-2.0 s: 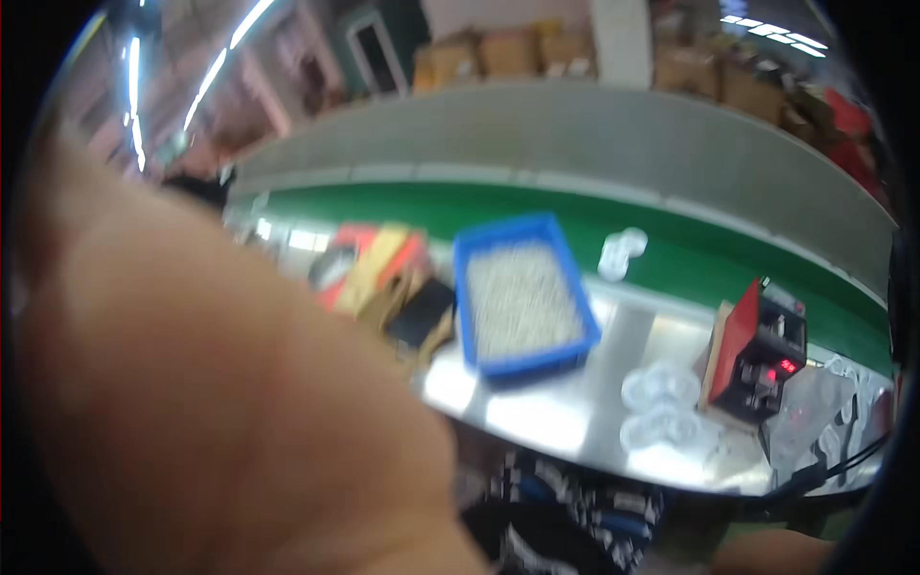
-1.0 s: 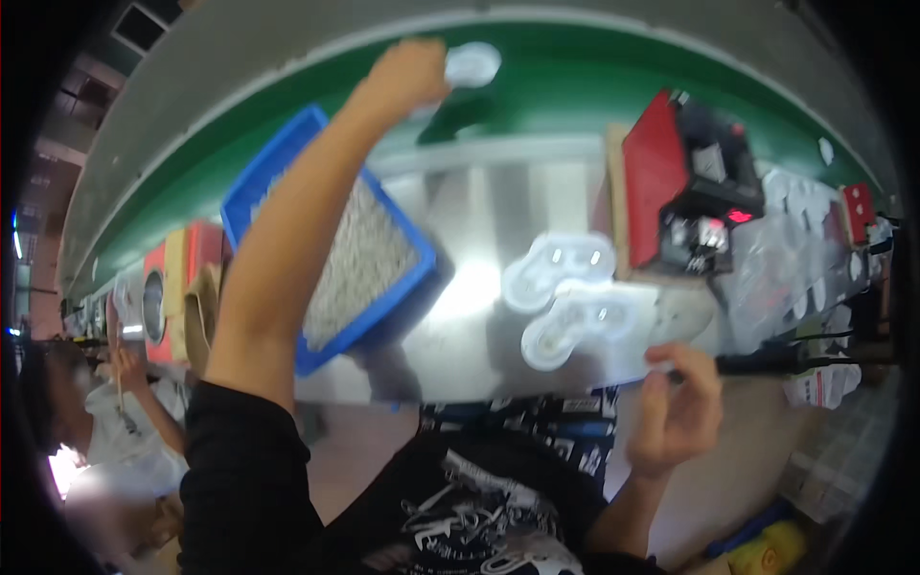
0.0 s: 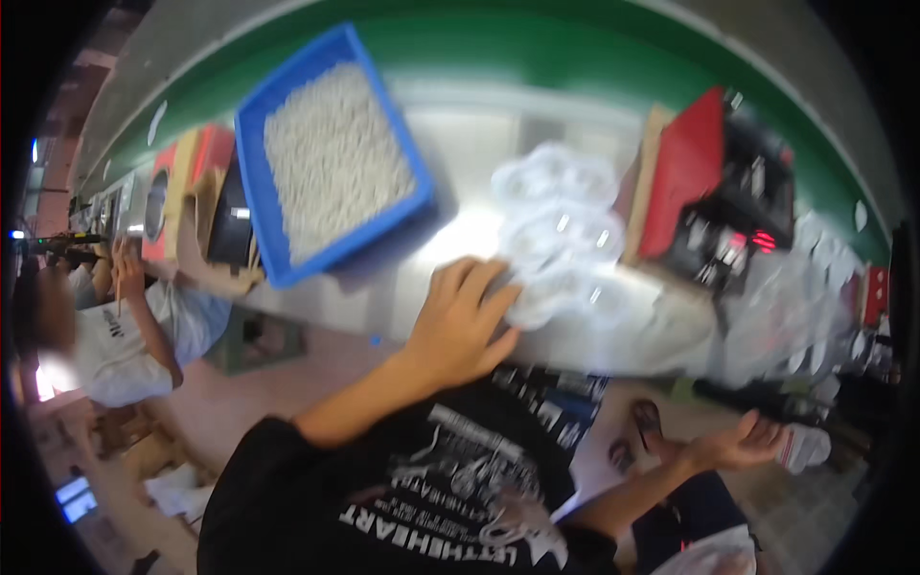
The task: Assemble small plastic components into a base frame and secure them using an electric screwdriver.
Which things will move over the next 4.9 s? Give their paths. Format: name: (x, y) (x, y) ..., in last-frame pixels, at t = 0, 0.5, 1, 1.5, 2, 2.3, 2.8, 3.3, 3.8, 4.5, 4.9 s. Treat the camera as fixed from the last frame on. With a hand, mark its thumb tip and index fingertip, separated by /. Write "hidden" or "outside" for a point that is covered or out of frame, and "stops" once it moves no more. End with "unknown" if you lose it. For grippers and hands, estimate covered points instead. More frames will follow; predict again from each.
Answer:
black electric screwdriver: (755, 401) (773, 405) (731, 423) (731, 425) (740, 409) (714, 410) (722, 393) (729, 377) (735, 362) (742, 383) (737, 379)
left hand: (510, 328)/(516, 287) (482, 313)/(502, 292) (442, 384)/(458, 379) (278, 292)/(261, 269) (322, 179)/(318, 178) (325, 163)/(322, 165) (352, 162)/(352, 153) (350, 164)/(352, 151) (305, 156)/(304, 161) (529, 121)/(527, 108) (557, 136)/(556, 131)
right hand: (759, 410)/(785, 426) (737, 348)/(747, 351) (696, 352)/(700, 353) (704, 354)/(707, 351) (727, 364)/(729, 365) (710, 380)/(713, 382) (643, 331)/(669, 309) (699, 342)/(704, 342) (688, 317)/(698, 315) (733, 348)/(739, 343) (727, 355)/(727, 353)

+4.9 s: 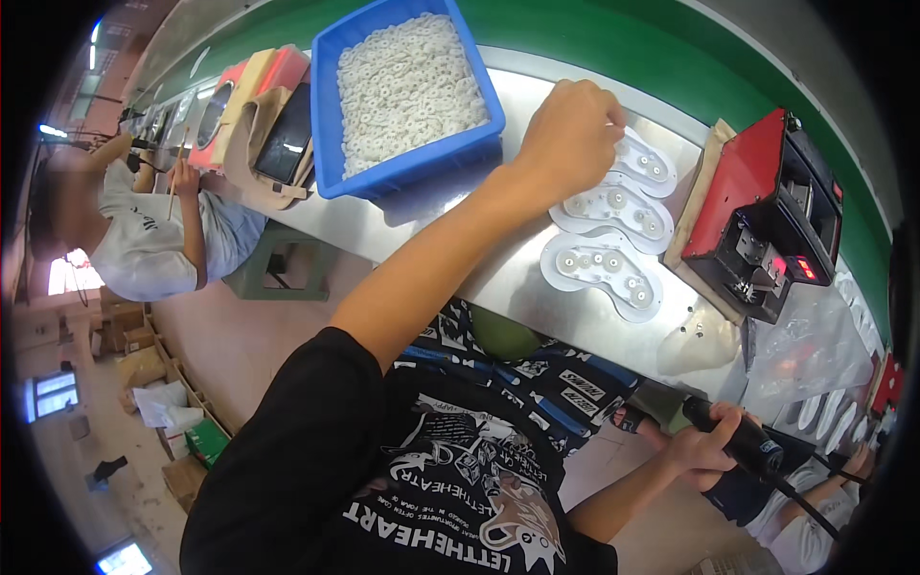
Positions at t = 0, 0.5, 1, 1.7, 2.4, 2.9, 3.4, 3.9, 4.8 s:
black electric screwdriver: (743, 438) (739, 431) (752, 429) (750, 433) (744, 423) (746, 418) (747, 416) (746, 416) (725, 402)
left hand: (613, 126)/(613, 121) (602, 129)/(595, 118) (418, 104)/(429, 96) (623, 148)/(619, 134) (597, 134)/(596, 125) (604, 148)/(605, 142) (592, 144)/(603, 142) (465, 85)/(482, 68) (424, 94)/(426, 84)
right hand: (738, 413)/(739, 411) (733, 409)/(743, 406) (745, 399)/(755, 399) (742, 405)/(739, 407) (724, 400)/(728, 401) (729, 390)/(752, 381) (731, 388)/(753, 378) (728, 391)/(737, 388) (704, 373)/(726, 373)

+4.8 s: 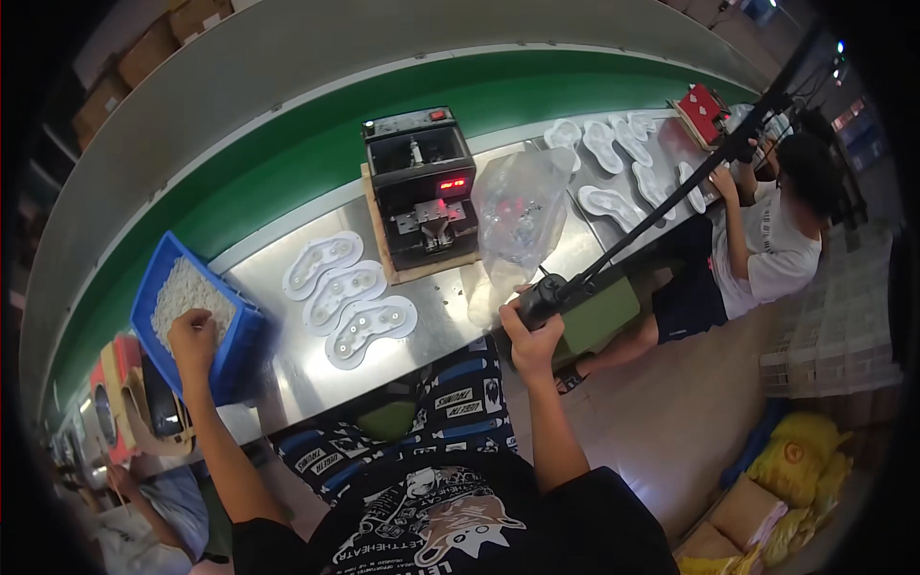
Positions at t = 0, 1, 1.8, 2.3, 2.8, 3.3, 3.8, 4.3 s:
black electric screwdriver: (540, 302) (476, 314) (492, 319) (485, 321) (507, 255) (433, 239) (522, 432) (545, 359)
left hand: (209, 320)/(205, 313) (330, 303)/(330, 295) (324, 293)/(322, 286) (325, 291)/(322, 282) (357, 360)/(335, 337) (361, 362)/(336, 340) (360, 358)/(341, 340) (346, 362)/(328, 347)
right hand: (501, 308)/(518, 289) (532, 303)/(541, 299) (538, 302)/(550, 287) (528, 297)/(538, 293) (507, 233)/(524, 186) (443, 210)/(452, 173) (536, 363)/(553, 341) (543, 220)/(546, 212)

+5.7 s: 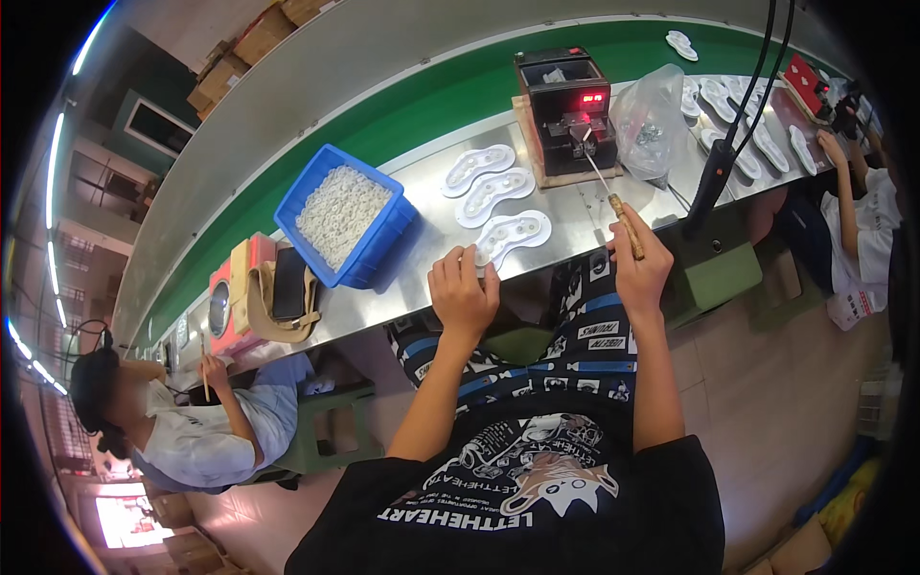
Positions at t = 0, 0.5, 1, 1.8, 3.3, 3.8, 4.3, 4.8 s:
wooden-handled screwdriver: (627, 227) (616, 229) (613, 224) (607, 210) (650, 268) (653, 236) (652, 206) (653, 204)
left hand: (488, 266)/(474, 247) (486, 268)/(472, 250) (487, 267)/(473, 249) (487, 268)/(472, 249) (539, 246)/(532, 222) (607, 228)/(599, 196) (602, 234)/(600, 218) (598, 299)/(601, 276)
right hand: (622, 227)/(625, 205) (612, 231)/(616, 209) (607, 225)/(611, 204) (600, 209)/(603, 188) (648, 273)/(656, 251) (653, 243)/(659, 225) (657, 224)/(661, 207) (603, 219)/(607, 194)

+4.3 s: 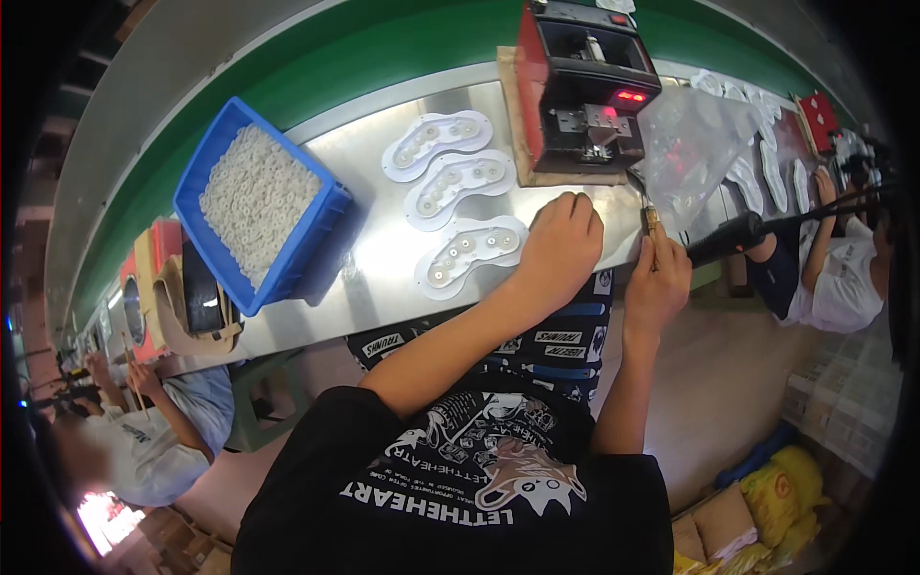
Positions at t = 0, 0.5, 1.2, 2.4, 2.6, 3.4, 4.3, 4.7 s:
white plastic base frame: hidden hidden hidden outside outside outside (486, 6) (471, 10)
white plastic base frame: hidden hidden hidden hidden hidden (502, 9) (464, 43) (434, 43)
left hand: (587, 241)/(588, 221) (576, 329)/(583, 302) (537, 249)/(578, 268) (597, 57)/(578, 52) (574, 41)/(556, 37) (603, 56)/(585, 56) (483, 21)/(467, 14) (461, 29)/(446, 10)
right hand: (650, 239)/(658, 221) (593, 228)/(604, 197) (549, 294)/(540, 283) (541, 314)/(544, 311) (526, 315)/(532, 311) (537, 319)/(539, 314) (526, 317)/(533, 314) (533, 309)/(539, 307)

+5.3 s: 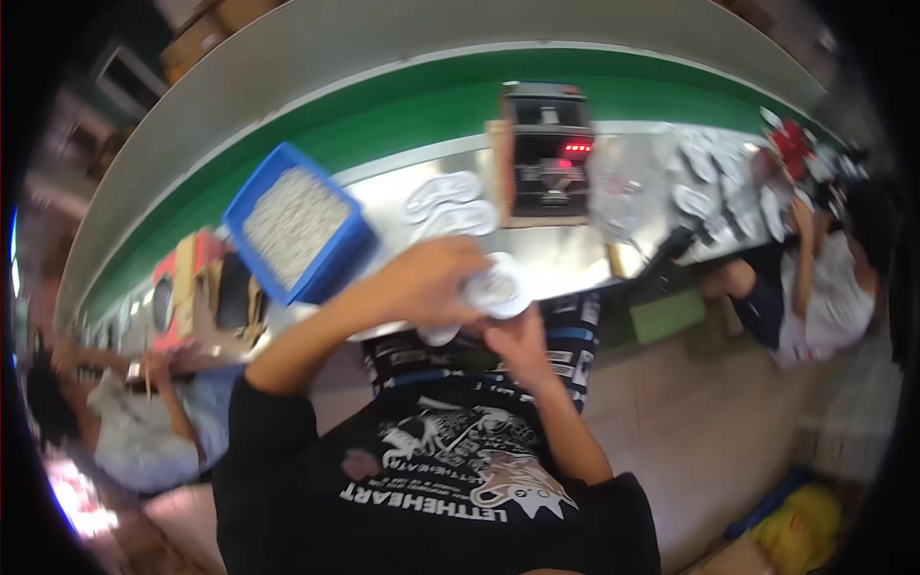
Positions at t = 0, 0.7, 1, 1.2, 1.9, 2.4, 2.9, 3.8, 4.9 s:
white plastic base frame: (489, 287) (496, 364) (509, 371) (502, 376) (436, 297) (396, 283) (372, 292) stops
white plastic base frame: (443, 329) (716, 314) (763, 223) (757, 208) hidden hidden hidden hidden hidden
left hand: (474, 312)/(490, 265) (502, 379)/(499, 343) (510, 388)/(513, 353) (502, 395)/(505, 360) (429, 324)/(425, 288) (402, 313)/(383, 288) (313, 240)/(312, 229) (334, 271)/(332, 264) (372, 308)/(368, 300)
right hand: (491, 325)/(499, 286) (703, 310)/(735, 302) (766, 229)/(778, 220) (763, 222)/(776, 217) (600, 375)/(591, 371) (604, 348)/(602, 338) (592, 335)/(591, 330) (555, 330)/(548, 328) (388, 282)/(389, 274)

